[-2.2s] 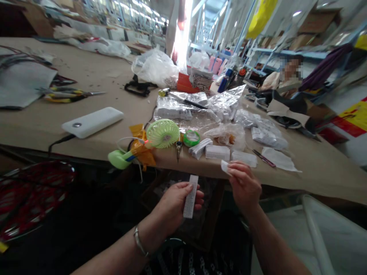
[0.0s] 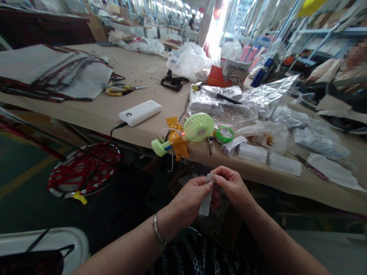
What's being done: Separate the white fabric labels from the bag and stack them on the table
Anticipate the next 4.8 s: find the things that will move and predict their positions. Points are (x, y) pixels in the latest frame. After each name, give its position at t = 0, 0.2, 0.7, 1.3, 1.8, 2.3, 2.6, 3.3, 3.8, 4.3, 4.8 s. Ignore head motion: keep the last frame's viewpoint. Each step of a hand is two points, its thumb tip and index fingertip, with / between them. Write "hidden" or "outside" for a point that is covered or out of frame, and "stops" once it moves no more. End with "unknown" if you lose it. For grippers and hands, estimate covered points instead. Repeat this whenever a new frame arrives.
white fabric label set: (206, 196) (205, 194) (203, 193) (207, 168) (209, 163) (209, 161) (210, 159) (208, 167) (205, 172) hidden hidden
white fabric label set: hidden hidden hidden hidden hidden hidden hidden hidden hidden (225, 172) (219, 183)
left hand: (218, 183)/(219, 190) (215, 181)/(216, 188) (215, 180)/(215, 186) (211, 171)/(211, 180) (212, 166)/(214, 171) (209, 160)/(211, 166) (208, 159)/(210, 164) (207, 164)/(209, 170) (206, 176)/(209, 178) (227, 165)/(229, 170) (227, 173)/(228, 175)
right hand: (212, 176)/(212, 179) (213, 177)/(210, 172) (211, 179)/(206, 170) (210, 167)/(210, 170) (212, 163)/(212, 164) (213, 160)/(212, 162) (213, 159)/(212, 161) (219, 166)/(217, 161) (232, 160)/(230, 157) (230, 185)/(224, 184) (246, 166)/(244, 158)

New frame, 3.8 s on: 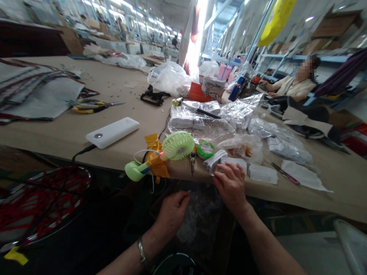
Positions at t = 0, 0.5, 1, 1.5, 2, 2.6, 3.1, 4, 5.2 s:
white fabric label set: hidden (208, 193) (204, 205) (209, 206) (207, 211) (206, 208) (203, 207) (202, 212) (201, 224)
left hand: (190, 198)/(194, 199) (209, 185)/(212, 189) (210, 192)/(213, 195) (216, 195)/(218, 196) (219, 198)/(219, 199) (215, 196)/(213, 198) (211, 196)/(210, 200) (213, 200)/(213, 202) (208, 206)/(212, 216)
right hand: (215, 177)/(213, 174) (214, 208)/(208, 208) (230, 182)/(227, 173) (215, 213)/(210, 216) (212, 219)/(208, 218) (257, 188)/(255, 178) (265, 186)/(261, 184) (206, 218)/(204, 222) (210, 203)/(202, 195)

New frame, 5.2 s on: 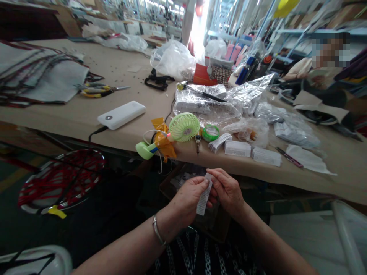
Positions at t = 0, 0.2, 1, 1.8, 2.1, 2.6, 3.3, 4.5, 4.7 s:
white fabric label set: (204, 194) (204, 193) (198, 169) (197, 160) (197, 159) (197, 166) hidden hidden hidden
white fabric label set: hidden hidden hidden hidden hidden hidden (218, 151) (212, 181) (213, 180)
left hand: (212, 180)/(215, 188) (211, 180)/(214, 187) (200, 171)/(203, 176) (195, 159)/(198, 164) (195, 158)/(198, 164) (194, 163)/(198, 169) (203, 172)/(205, 176) (218, 170)/(222, 172) (220, 172)/(221, 173)
right hand: (213, 178)/(206, 172) (212, 179)/(207, 170) (202, 167)/(202, 170) (200, 159)/(200, 162) (200, 158)/(200, 161) (204, 164)/(202, 162) (219, 160)/(216, 160) (228, 178)/(223, 179) (218, 188)/(213, 190)

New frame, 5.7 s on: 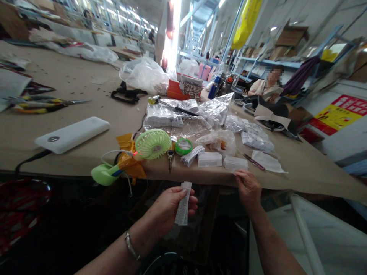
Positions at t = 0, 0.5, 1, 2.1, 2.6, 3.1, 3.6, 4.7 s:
white fabric label set: (183, 203) (179, 202) (178, 203) (179, 209) (180, 213) (180, 217) (176, 213) (170, 184)
left hand: (189, 191)/(193, 193) (189, 195)/(190, 193) (188, 192)/(188, 193) (186, 195)/(189, 199) (191, 197)/(192, 208) (193, 201)/(192, 208) (186, 198)/(187, 205) (174, 186)/(176, 193)
right hand: (237, 176)/(234, 174) (183, 212)/(177, 214) (184, 212)/(178, 209) (187, 192)/(180, 183) (188, 208)/(178, 195) (187, 208)/(180, 198) (185, 198)/(180, 187) (172, 182)/(175, 184)

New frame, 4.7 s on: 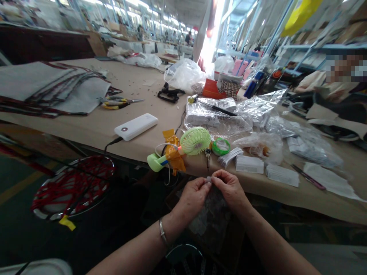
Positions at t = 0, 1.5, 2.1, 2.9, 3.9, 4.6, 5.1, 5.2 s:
left hand: (213, 184)/(214, 191) (207, 175)/(209, 182) (197, 186)/(200, 185) (204, 204)/(208, 207) (222, 191)/(225, 192) (229, 192)/(233, 194) (231, 195)/(231, 196) (230, 195)/(231, 196)
right hand: (212, 179)/(213, 182) (211, 176)/(210, 178) (225, 149)/(222, 147) (228, 172)/(228, 170) (244, 180)/(244, 168) (234, 202)/(229, 203) (226, 211)/(220, 212) (227, 212)/(221, 211)

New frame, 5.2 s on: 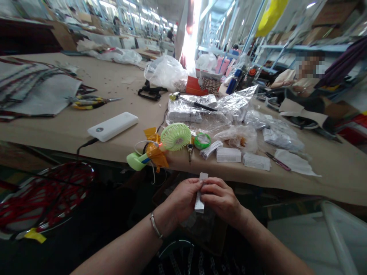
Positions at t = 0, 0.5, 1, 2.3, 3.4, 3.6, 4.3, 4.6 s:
white fabric label set: (201, 192) (200, 192) (200, 193) (194, 195) (194, 211) (193, 210) (192, 208) (190, 207)
left hand: (207, 184)/(208, 185) (204, 182)/(207, 185) (203, 182)/(207, 186) (200, 185)/(203, 188) (202, 198)/(204, 204) (202, 197)/(203, 201) (201, 194)/(203, 199) (199, 193)/(200, 199)
right hand: (205, 200)/(200, 200) (247, 176)/(247, 166) (248, 177)/(247, 175) (202, 204)/(198, 196) (199, 191)/(200, 194) (199, 190)/(199, 193) (201, 192)/(196, 184) (200, 190)/(195, 184)

